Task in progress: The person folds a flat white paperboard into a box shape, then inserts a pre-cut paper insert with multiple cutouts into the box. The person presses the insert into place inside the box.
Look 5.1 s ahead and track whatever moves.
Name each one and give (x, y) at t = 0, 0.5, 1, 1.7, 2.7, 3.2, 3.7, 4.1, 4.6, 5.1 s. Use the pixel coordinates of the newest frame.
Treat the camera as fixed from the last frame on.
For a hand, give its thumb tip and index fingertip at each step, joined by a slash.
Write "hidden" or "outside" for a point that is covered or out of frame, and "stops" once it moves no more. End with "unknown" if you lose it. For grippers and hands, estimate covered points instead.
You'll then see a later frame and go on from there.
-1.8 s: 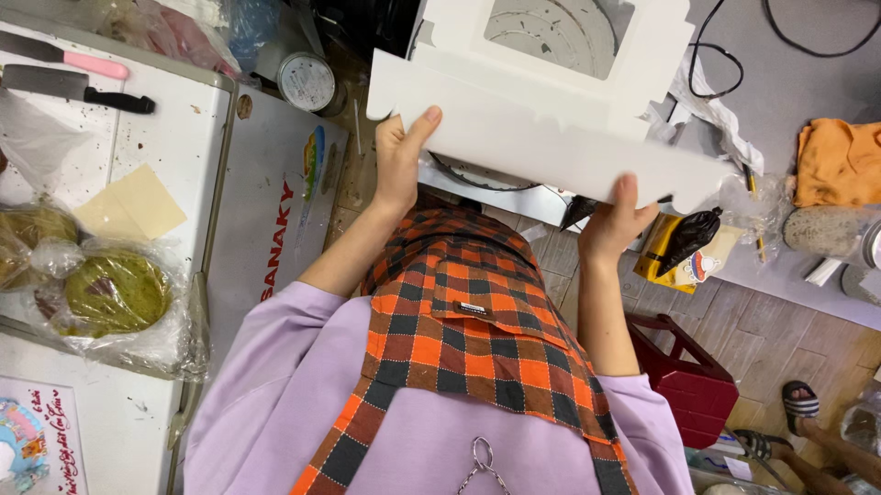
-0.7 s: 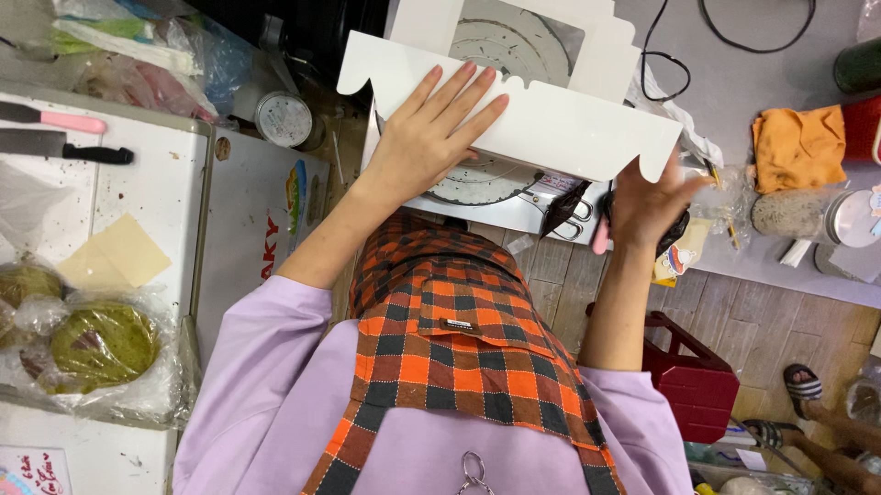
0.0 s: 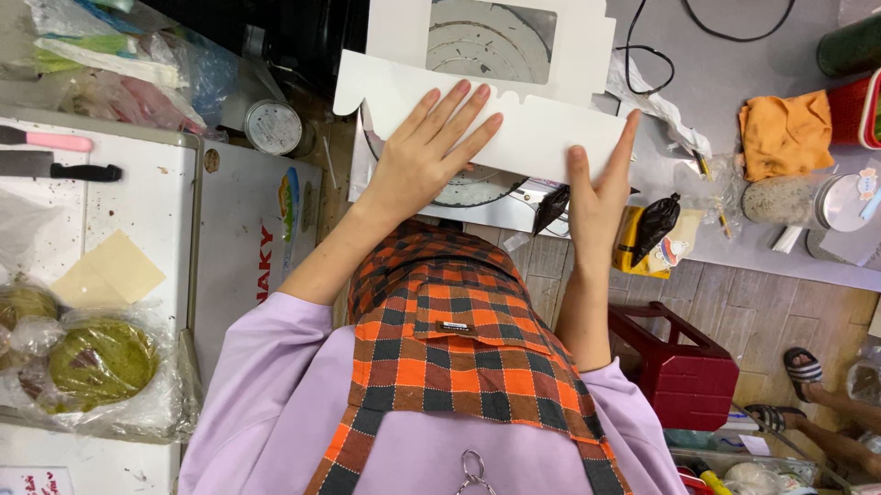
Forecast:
white paperboard box with window lid: (482, 99) (486, 111) (533, 128) (595, 131) (576, 130) (593, 142) (608, 187) (568, 165) (521, 169) (511, 165)
left hand: (471, 159)/(500, 114) (432, 140)/(346, 75) (465, 231)/(466, 159) (545, 179)/(552, 170) (598, 201)/(588, 190) (415, 135)/(399, 95) (545, 229)/(549, 109) (525, 157)/(510, 103) (504, 205)/(465, 95) (473, 165)/(437, 114)
right hand: (575, 145)/(637, 111) (571, 162)/(604, 125) (662, 135)/(743, 90) (643, 195)/(667, 179) (606, 206)/(630, 170) (647, 228)/(667, 180) (631, 272)/(656, 236) (596, 250)/(617, 197) (559, 254)/(533, 186) (548, 256)/(518, 203)

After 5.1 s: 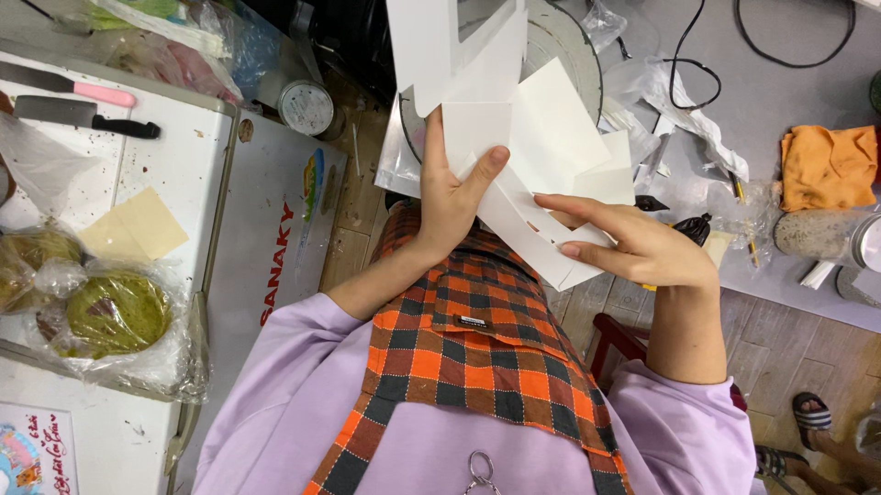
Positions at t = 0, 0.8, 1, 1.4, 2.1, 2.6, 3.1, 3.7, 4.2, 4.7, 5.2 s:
white paperboard box with window lid: (537, 158) (552, 168) (540, 160) (520, 152) (584, 144) (523, 104) (533, 134) (532, 136) (533, 133) (554, 116) (528, 137)
left hand: (500, 153)/(470, 101) (518, 180)/(522, 123) (501, 205)/(479, 125) (411, 183)/(390, 121) (456, 134)/(469, 122) (493, 162)/(518, 147) (476, 209)/(462, 172) (487, 216)/(478, 168) (479, 205)/(502, 155) (499, 154)/(534, 118) (561, 179)/(546, 169)
right hand: (564, 252)/(540, 197) (582, 251)/(579, 156) (559, 236)/(599, 153) (709, 225)/(740, 172) (573, 266)/(629, 183) (498, 260)/(533, 157) (509, 191)/(533, 174) (517, 211)/(524, 162) (713, 222)/(795, 191) (593, 145)/(647, 36) (628, 146)/(639, 50)

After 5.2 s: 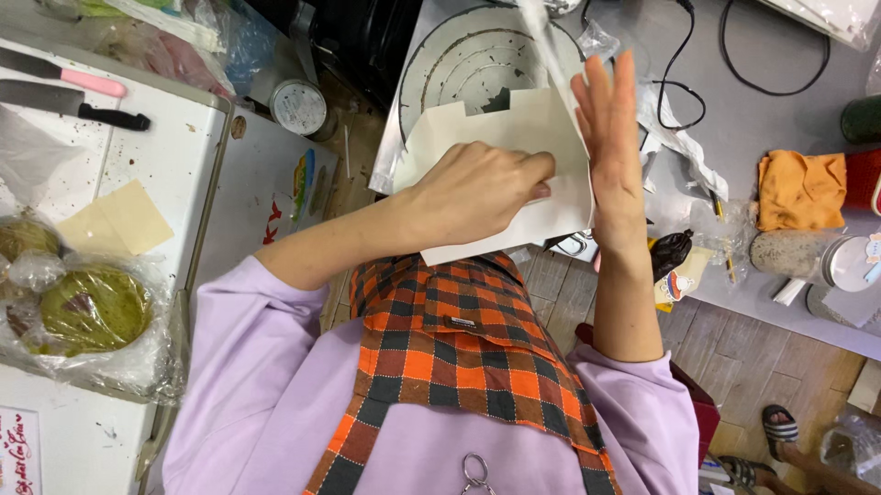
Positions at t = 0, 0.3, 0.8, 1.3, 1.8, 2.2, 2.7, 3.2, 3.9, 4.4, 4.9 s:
white paperboard box with window lid: (516, 151) (503, 143) (516, 140) (509, 143) (539, 130) (538, 118) (551, 140) (559, 140) (512, 210) (511, 221) (519, 198)
left hand: (546, 193)/(532, 183) (539, 202)/(525, 196) (525, 198)/(565, 181) (538, 205)/(574, 156) (442, 211)/(387, 113) (459, 196)/(423, 110) (522, 228)/(514, 209) (548, 232)/(544, 215) (384, 79)/outside (401, 122)/(424, 79) (392, 85)/(428, 54)
right hand: (610, 164)/(621, 75) (584, 230)/(573, 87) (594, 128)/(630, 78) (565, 152)/(582, 90) (621, 145)/(664, 101) (640, 173)/(663, 97) (685, 175)/(692, 108) (652, 195)/(642, 127) (638, 181)/(622, 125) (693, 161)/(662, 124) (743, 132)/(717, 92)

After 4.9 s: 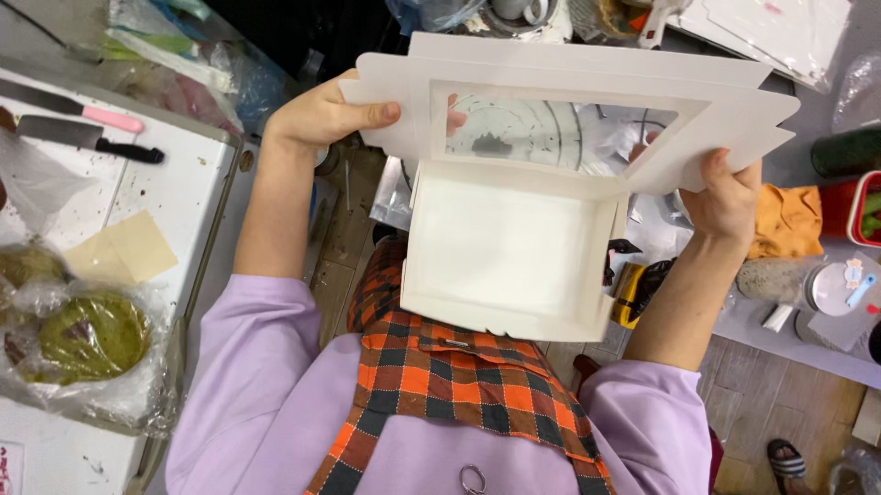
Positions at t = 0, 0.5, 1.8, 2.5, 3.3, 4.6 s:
white paperboard box with window lid: (520, 213) (539, 189) (487, 210) (486, 222) (497, 204) (509, 224)
left hand: (406, 109)/(437, 84) (425, 80)/(462, 68) (565, 150)/(590, 109) (583, 130)/(608, 99) (536, 76)/(528, 55) (384, 146)/(453, 143)
right hand: (720, 152)/(694, 120) (727, 166)/(702, 120) (572, 154)/(579, 134) (606, 152)/(626, 145) (647, 135)/(675, 137) (637, 225)/(631, 206)

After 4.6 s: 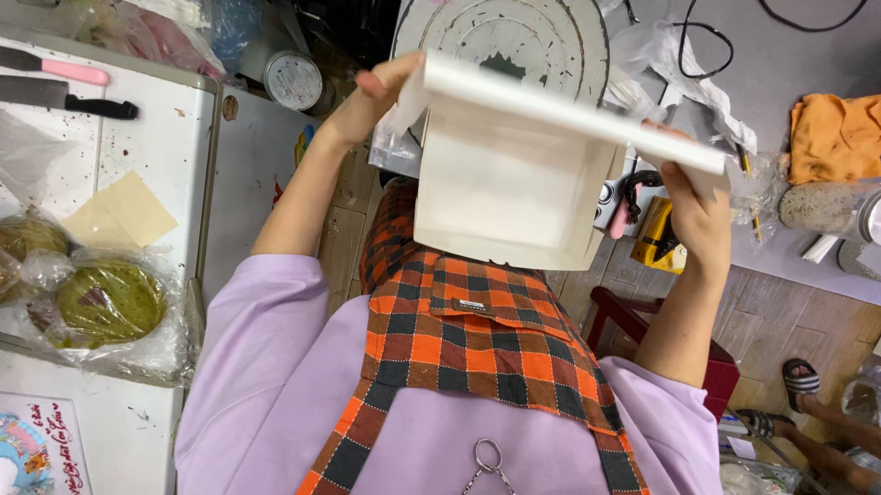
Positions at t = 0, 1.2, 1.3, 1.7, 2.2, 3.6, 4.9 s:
white paperboard box with window lid: (516, 172) (505, 190) (503, 188) (499, 192) (503, 182) (520, 93) (513, 86)
left hand: (364, 89)/(448, 76) (513, 131)/(495, 127) (525, 132)/(505, 121) (491, 118)/(482, 115) (432, 73)/(445, 53) (369, 37)/(391, 8) outside
right hand: (664, 165)/(659, 141) (545, 152)/(558, 123) (542, 153)/(560, 127) (550, 154)/(558, 125) (637, 124)/(636, 95) (690, 101)/(676, 78) (636, 15)/(648, 6)

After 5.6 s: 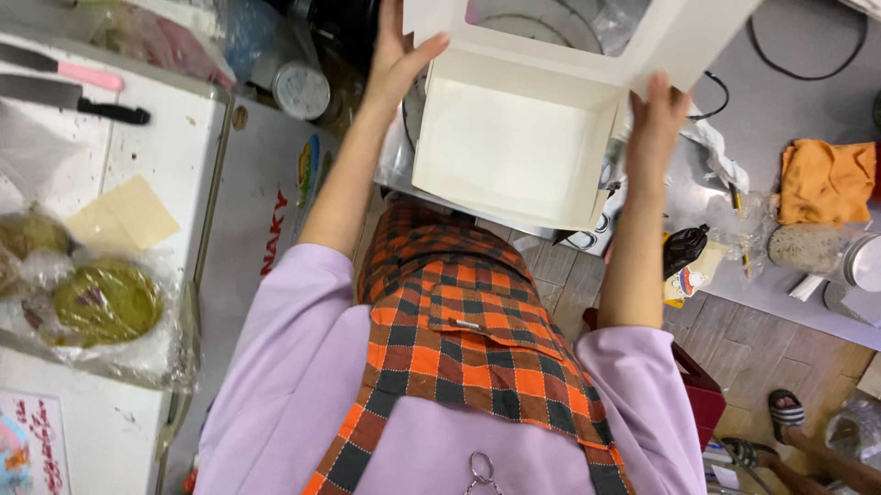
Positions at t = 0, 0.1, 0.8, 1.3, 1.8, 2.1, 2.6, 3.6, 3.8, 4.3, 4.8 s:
white paperboard box with window lid: (520, 124) (496, 108) stops
white pre-cut paper insert: hidden hidden hidden hidden hidden outside outside (123, 329) (206, 328) (367, 346) (456, 342)
left hand: (444, 40)/outside (412, 86)/(365, 11) (436, 217)/(382, 158) (80, 330)/(47, 328) unknown
right hand: (660, 76)/(672, 61) (664, 106)/(681, 79) (572, 197)/(623, 155) (416, 203)/(436, 173) (63, 361)/(31, 367) outside outside (148, 276)/(150, 260) (235, 281)/(241, 264) (422, 324)/(432, 320) (520, 333)/(527, 327)

